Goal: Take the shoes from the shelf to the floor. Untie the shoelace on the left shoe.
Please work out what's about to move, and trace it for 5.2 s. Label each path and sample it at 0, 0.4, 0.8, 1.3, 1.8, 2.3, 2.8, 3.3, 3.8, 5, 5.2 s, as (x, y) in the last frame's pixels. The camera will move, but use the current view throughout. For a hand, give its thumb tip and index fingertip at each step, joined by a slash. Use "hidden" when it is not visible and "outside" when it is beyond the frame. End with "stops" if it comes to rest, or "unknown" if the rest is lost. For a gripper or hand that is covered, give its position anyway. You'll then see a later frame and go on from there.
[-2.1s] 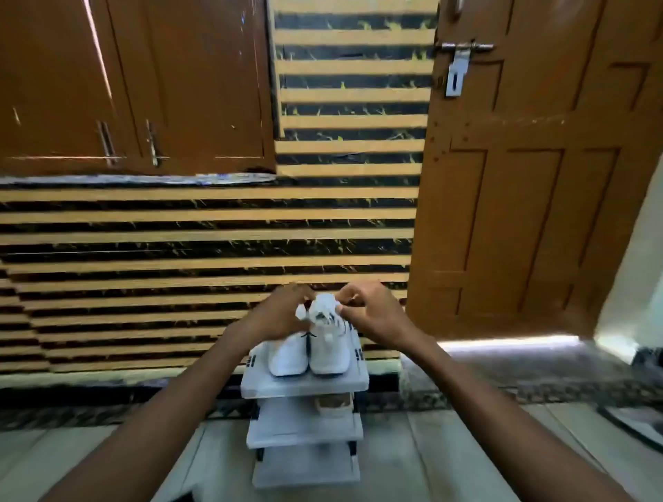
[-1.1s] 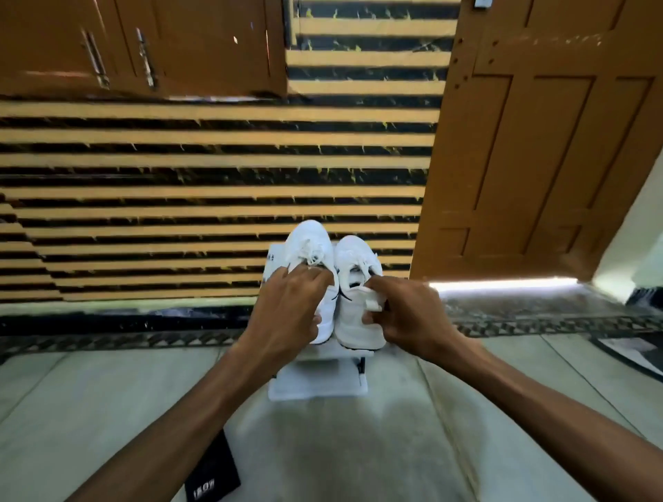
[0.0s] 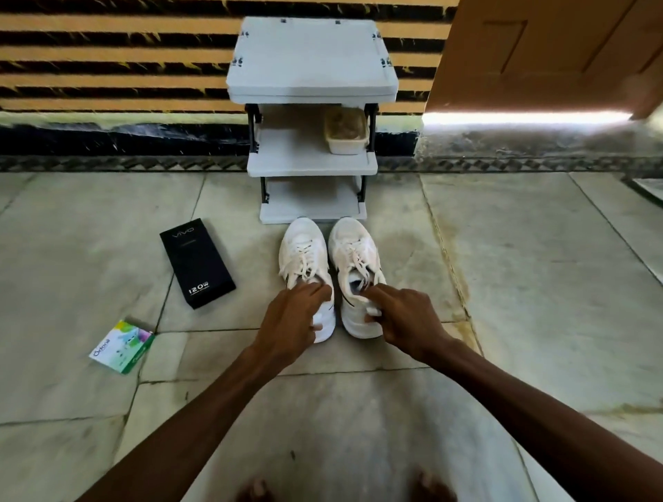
white sneaker: (307, 275) (304, 270) (302, 268) (297, 268) (290, 271) (287, 304) (285, 310) (289, 311) (292, 308) (288, 308) (284, 309)
white sneaker: (356, 275) (354, 270) (355, 267) (356, 260) stops
white shoelace: (305, 261) (301, 256) (300, 256) (299, 257) (295, 272) (292, 295) (284, 299) (293, 295) (294, 292) (284, 297) (278, 299)
left hand: (312, 329)/(326, 303) (306, 324)/(314, 296) (306, 307)/(312, 294) (292, 270)/(290, 259) (286, 281)/(285, 274) (285, 302)/(285, 294) (243, 252)/(251, 268) (276, 297)/(273, 282) (278, 305)/(257, 283) stops
right hand: (375, 318)/(365, 297) (364, 307)/(358, 290) (358, 307)/(355, 287) (317, 271)/(313, 255) (315, 282)/(305, 278) (296, 311)/(304, 312) (343, 255)/(342, 287) (305, 306)/(319, 302) (313, 309)/(315, 282) (287, 301)/(292, 298) (287, 309)/(290, 305)

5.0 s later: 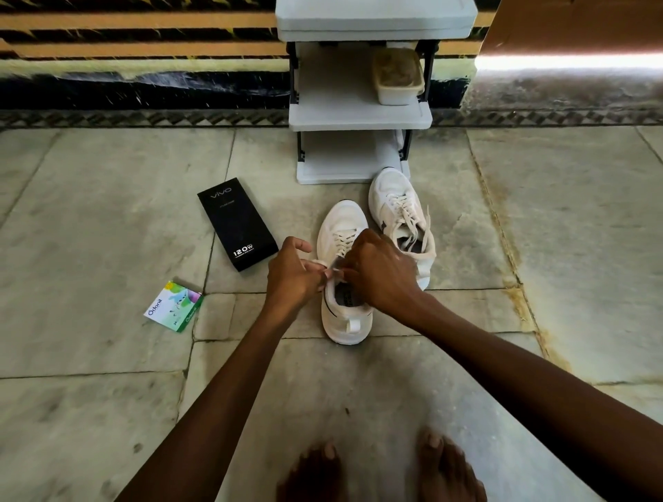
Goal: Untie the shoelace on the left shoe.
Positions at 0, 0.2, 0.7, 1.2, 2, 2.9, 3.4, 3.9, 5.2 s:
white shoelace: (336, 261) (330, 263) (349, 267) (342, 266) (351, 255) (346, 257) (353, 258) (344, 259) (343, 256)
left hand: (334, 272)/(311, 250) (332, 271)/(309, 247) (329, 269)/(294, 234) (327, 272)/(289, 239) (343, 284)/(355, 267) (315, 221)/(333, 242) (338, 255)/(346, 286) (328, 251)/(301, 237) (333, 270)/(300, 234)
right hand: (340, 265)/(344, 262) (340, 274)/(343, 269) (358, 275)/(361, 278) (353, 294)/(357, 294) (367, 274)/(383, 277) (380, 288)/(385, 281) (377, 288)/(388, 283) (371, 278)/(382, 277) (360, 281)/(347, 268)

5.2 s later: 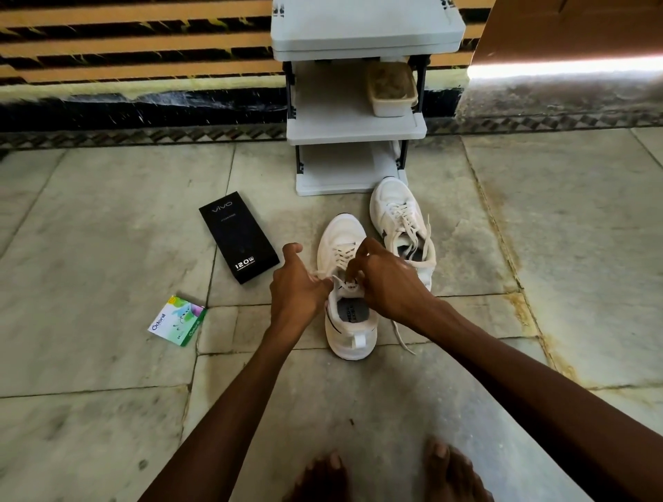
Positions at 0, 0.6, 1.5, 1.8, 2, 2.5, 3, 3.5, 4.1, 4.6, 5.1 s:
white shoelace: (343, 266) (340, 275) (342, 268) (346, 282) (349, 278) (348, 278) (351, 269) (347, 266) (336, 269) (354, 274) (332, 266)
left hand: (334, 280)/(300, 246) (329, 278)/(296, 247) (331, 279)/(308, 252) (333, 282)/(318, 253) (332, 282)/(333, 268) (337, 279)/(332, 277) (337, 284)/(348, 266) (343, 265)/(345, 260) (299, 249)/(311, 263) (360, 265)/(357, 255) (280, 203)/(277, 208)
right hand: (361, 291)/(347, 278) (364, 311)/(356, 308) (345, 287)/(358, 295) (374, 364)/(384, 367) (386, 369)/(393, 363) (393, 369)/(399, 362) (363, 276)/(390, 291) (362, 278)/(371, 296) (364, 281)/(371, 294) (362, 277)/(375, 295) (369, 282)/(375, 296)

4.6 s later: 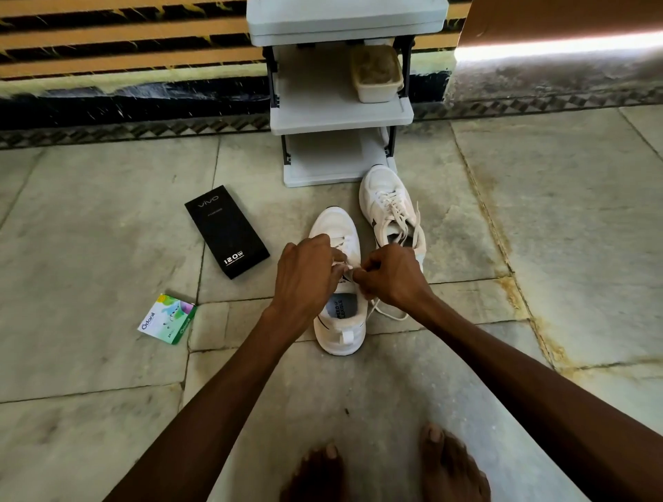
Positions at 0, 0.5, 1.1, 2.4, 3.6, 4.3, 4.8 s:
white shoelace: (344, 264) (321, 257) (333, 255) (322, 256) (327, 255) (332, 260) (335, 265)
left hand: (349, 255)/(346, 245) (264, 194)/(262, 200) (334, 264)/(308, 242) (322, 268)/(290, 244) (321, 266)/(307, 253) (329, 266)/(316, 250) (323, 270)/(307, 248)
right hand: (352, 267)/(365, 285) (359, 272)/(366, 285) (340, 268)/(349, 259) (349, 282)/(336, 274) (328, 268)/(328, 262) (330, 264)/(348, 263) (351, 299)/(352, 302)

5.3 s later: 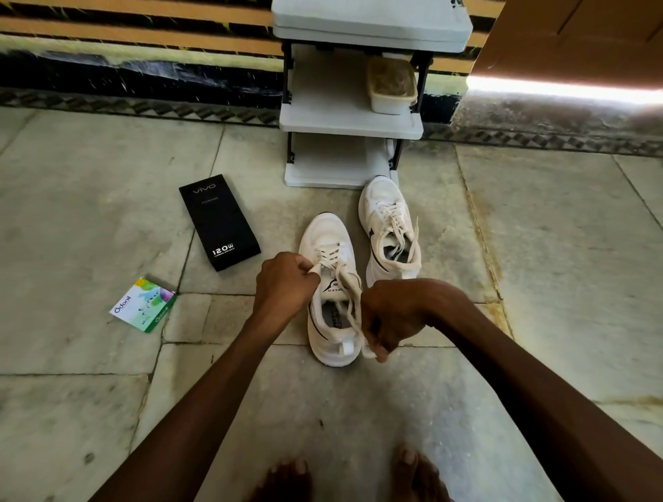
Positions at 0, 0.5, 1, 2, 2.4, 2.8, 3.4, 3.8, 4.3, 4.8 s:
white shoelace: (331, 271) (336, 266) (331, 263) (339, 259) (336, 259) (323, 258) (326, 261) (338, 265) (332, 260) (333, 257)
left hand: (314, 274)/(313, 263) (327, 262)/(333, 247) (329, 276)/(326, 259) (334, 232)/(343, 246) (324, 246)/(324, 242) (263, 200)/(274, 200) (280, 217)/(293, 220) (347, 265)/(343, 258) (308, 248)/(305, 241) (336, 275)/(316, 228)
right hand: (379, 353)/(375, 351) (353, 267)/(364, 268) (362, 269)/(367, 262) (360, 273)/(376, 246) (360, 271)/(376, 247) (360, 270)/(377, 249) (359, 273)/(375, 250) (358, 276)/(373, 253) (357, 271)/(373, 253) (341, 252)/(359, 264)

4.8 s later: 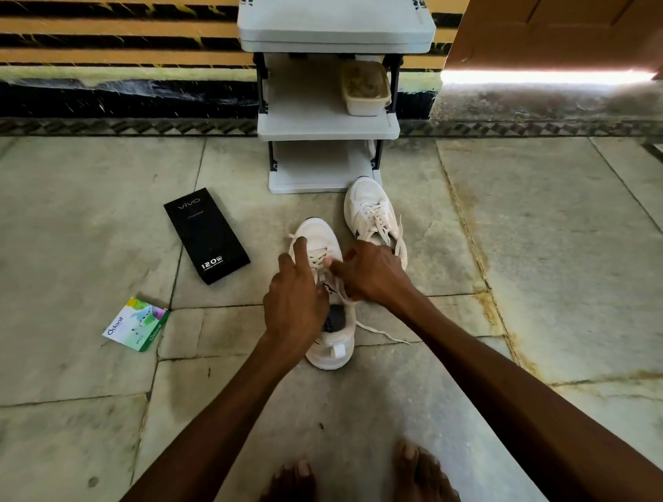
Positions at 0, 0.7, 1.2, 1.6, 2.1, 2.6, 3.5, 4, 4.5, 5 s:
white shoelace: (320, 262) (304, 262) (317, 266) (312, 263) (309, 262) (319, 245) (318, 255) (318, 262) (326, 260) (319, 260)
left hand: (324, 279)/(300, 235) (306, 277)/(282, 244) (305, 280)/(278, 244) (309, 277)/(283, 248) (307, 278)/(282, 251) (305, 281)/(286, 253) (305, 278)/(289, 261) (302, 276)/(299, 267) (314, 283)/(324, 263) (306, 259)/(305, 259)
right hand: (327, 257)/(347, 266) (335, 291)/(313, 261) (332, 283)/(338, 268) (324, 267)/(326, 261) (318, 251)/(315, 253) (351, 193)/(348, 187) (324, 235)/(319, 242) (328, 225)/(324, 243) (343, 262)/(345, 256) (337, 278)/(342, 286)

